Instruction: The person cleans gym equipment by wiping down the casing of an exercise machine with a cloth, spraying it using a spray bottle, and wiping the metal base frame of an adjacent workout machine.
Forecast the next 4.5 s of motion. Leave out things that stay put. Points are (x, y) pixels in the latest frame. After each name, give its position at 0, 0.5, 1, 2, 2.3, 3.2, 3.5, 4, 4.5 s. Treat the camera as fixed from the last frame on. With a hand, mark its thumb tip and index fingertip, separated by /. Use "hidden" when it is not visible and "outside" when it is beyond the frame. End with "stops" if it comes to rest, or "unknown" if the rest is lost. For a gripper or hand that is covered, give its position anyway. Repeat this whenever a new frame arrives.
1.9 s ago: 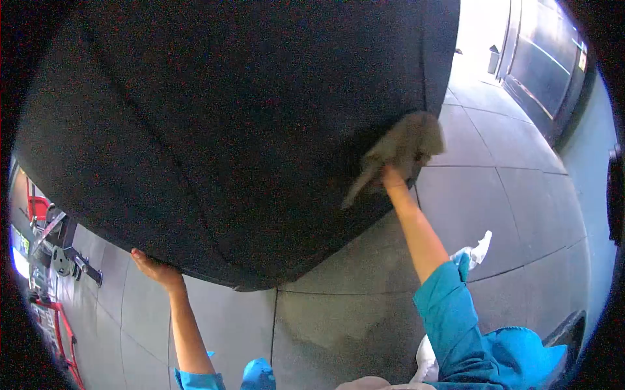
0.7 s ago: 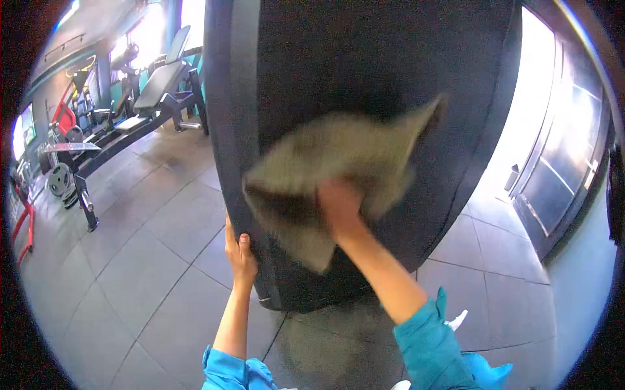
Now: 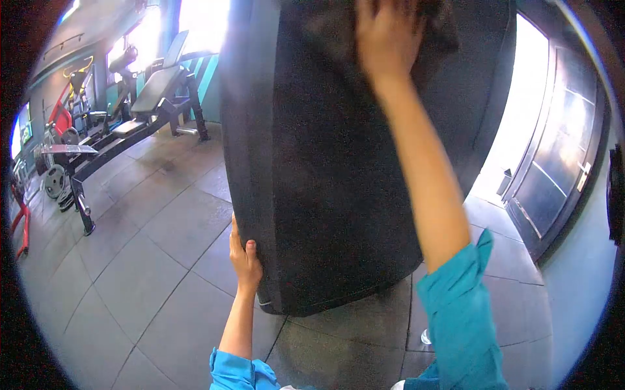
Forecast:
gray-brown cleaning cloth: (376, 34) (347, 209) (400, 97) outside (476, 39) (436, 231) (415, 238) (342, 249) (369, 202)
left hand: (250, 239)/(236, 217) (246, 240)/(237, 221) (244, 240)/(233, 224) (237, 242)/(238, 234) (228, 245)/(230, 234) (218, 248)/(221, 238) (220, 245)/(225, 235) (219, 243)/(228, 241) (235, 241)/(234, 234)
right hand: (354, 4)/outside (352, 213)/(346, 192) (376, 119)/(383, 99) outside (480, 37)/(482, 38) (439, 219)/(448, 219) (402, 225)/(408, 223) (343, 247)/(332, 234) (347, 217)/(349, 200)

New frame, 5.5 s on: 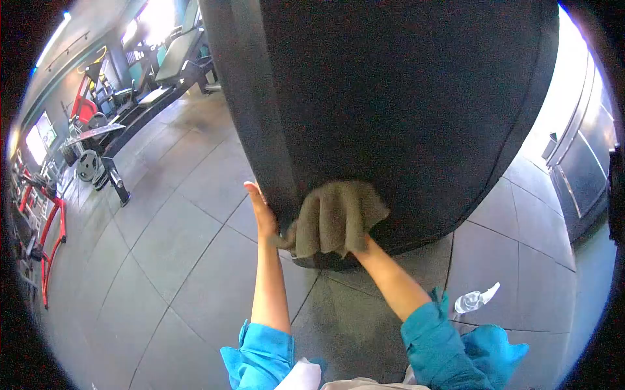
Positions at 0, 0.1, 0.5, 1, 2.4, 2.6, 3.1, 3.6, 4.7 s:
gray-brown cleaning cloth: (334, 217) (329, 239) (324, 180) (319, 235) (451, 232) (457, 236) (369, 274) (389, 242) (371, 264)
clear spray bottle with white trigger: (474, 300) (474, 300) (474, 300) (474, 300) (474, 300) (474, 300) (474, 300) hidden (488, 293)
left hand: (244, 182)/(271, 165) (248, 182)/(267, 168) (253, 184)/(268, 171) (249, 179)/(269, 163) (268, 192)/(245, 183) (269, 188)/(244, 181) (245, 191)/(253, 179) (379, 284)/(364, 239) (366, 270)/(371, 259)
right hand: (322, 216)/(321, 201) (317, 238)/(317, 231) (317, 200)/(307, 195) (308, 232)/(303, 221) (445, 222)/(449, 222) (456, 218)/(459, 219) (374, 258)/(373, 252) (378, 263)/(368, 252) (481, 292)/(507, 288)

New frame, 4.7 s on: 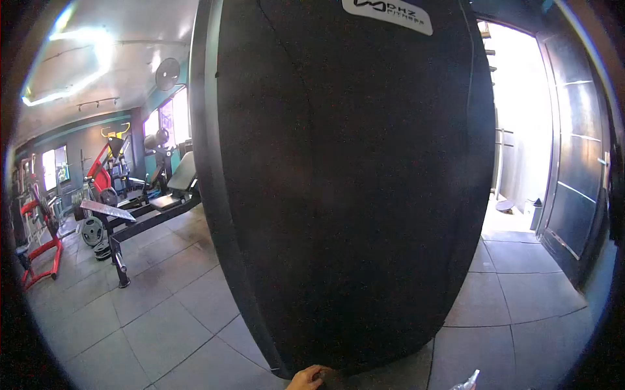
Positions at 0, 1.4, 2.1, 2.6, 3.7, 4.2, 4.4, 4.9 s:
gray-brown cleaning cloth: (328, 373) (74, 332) (64, 218) (109, 182) (131, 188) (100, 178) (83, 186) (74, 145)
clear spray bottle with white trigger: (468, 383) (471, 318) (556, 149) hidden (112, 71) (74, 163) (76, 155) (80, 167)
right hand: (458, 385)/(488, 374) (476, 278)/(512, 257) (542, 72)/(564, 99) unknown

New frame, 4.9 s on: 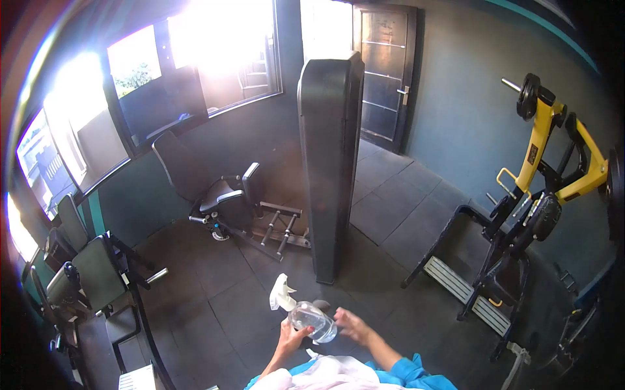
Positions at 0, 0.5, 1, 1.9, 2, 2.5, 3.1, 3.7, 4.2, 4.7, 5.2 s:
gray-brown cleaning cloth: (318, 308) (335, 301) (355, 170) (330, 57) (329, 82) (320, 62) (334, 118) (338, 151) (326, 104) (313, 207) (339, 129)
clear spray bottle with white trigger: (307, 317) (304, 311) (250, 289) (219, 232) (223, 234) (220, 231) (222, 230) (230, 242) (244, 250) (245, 248) (238, 240)
left hand: (314, 328)/(307, 313) (309, 325)/(302, 300) (250, 296)/(247, 276) (217, 234)/(218, 225) (219, 236)/(221, 227) (220, 233)/(222, 227) (221, 233)/(224, 225) (231, 245)/(229, 237) (248, 251)/(242, 245) (248, 252)/(245, 243) (239, 243)/(236, 236)
right hand: (342, 312)/(334, 311) (357, 309)/(348, 300) (329, 184)/(337, 179) (309, 65)/(322, 60) (310, 97)/(321, 83) (306, 67)/(318, 65) (316, 126)/(329, 109) (325, 151)/(332, 135) (298, 121)/(311, 101) (306, 209)/(308, 205) (322, 140)/(335, 123)

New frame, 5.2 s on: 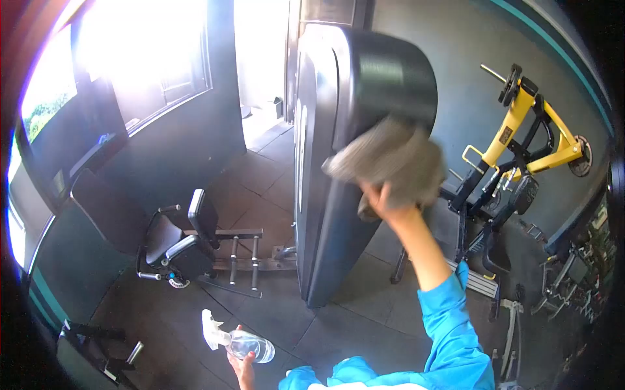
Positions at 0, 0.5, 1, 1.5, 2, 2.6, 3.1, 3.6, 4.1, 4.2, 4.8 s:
gray-brown cleaning cloth: (388, 163) (327, 241) (426, 82) (361, 248) (364, 247) (407, 185) (374, 241) (350, 274) (363, 234) (384, 236) (334, 285)
clear spray bottle with white trigger: (242, 343) (218, 341) (200, 353) (214, 347) (238, 353) (279, 320) (272, 319) (273, 324) (273, 322) (275, 320) (280, 318)
left hand: (252, 352)/(232, 331) (227, 351)/(210, 329) (205, 362)/(192, 342) (221, 358)/(207, 334) (247, 363)/(229, 336) (295, 335)/(260, 297) (283, 330)/(259, 304) (282, 331)/(264, 313) (279, 327)/(266, 314) (281, 324)/(269, 312) (286, 323)/(275, 313)
right hand: (356, 181)/(378, 151) (324, 238)/(329, 216) (400, 81)/(420, 67) (389, 221)/(382, 212) (373, 235)/(367, 230) (386, 203)/(383, 212) (353, 252)/(354, 251) (333, 281)/(341, 270) (336, 244)/(352, 227) (337, 231)/(355, 201) (326, 284)/(327, 276)

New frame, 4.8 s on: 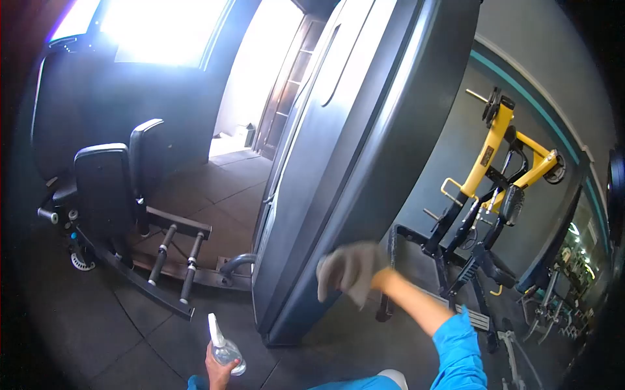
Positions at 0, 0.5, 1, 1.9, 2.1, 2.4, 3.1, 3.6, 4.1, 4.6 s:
gray-brown cleaning cloth: (350, 271) (472, 55) (351, 236) (304, 291) (370, 167) (441, 113) (303, 322) (383, 225) (280, 348) (360, 254)
clear spray bottle with white trigger: (226, 352) (223, 348) (215, 354) (203, 357) (195, 359) (201, 359) (215, 366) (210, 361) (209, 382) (222, 369)
left hand: (238, 361)/(216, 341) (237, 355)/(214, 337) (230, 361)/(204, 340) (218, 368)/(189, 343) (211, 370)/(183, 346) (216, 371)/(187, 347) (229, 377)/(205, 355) (226, 371)/(197, 347) outside/(200, 366) (242, 384)/(209, 356)
right hand: (337, 267)/(336, 257) (425, 49)/(434, 39) (342, 257)/(341, 225) (297, 298)/(296, 279) (349, 194)/(352, 172) (361, 132)/(392, 89) (305, 322)/(307, 309) (318, 239)/(351, 203) (281, 343)/(275, 340) (331, 265)/(355, 242)

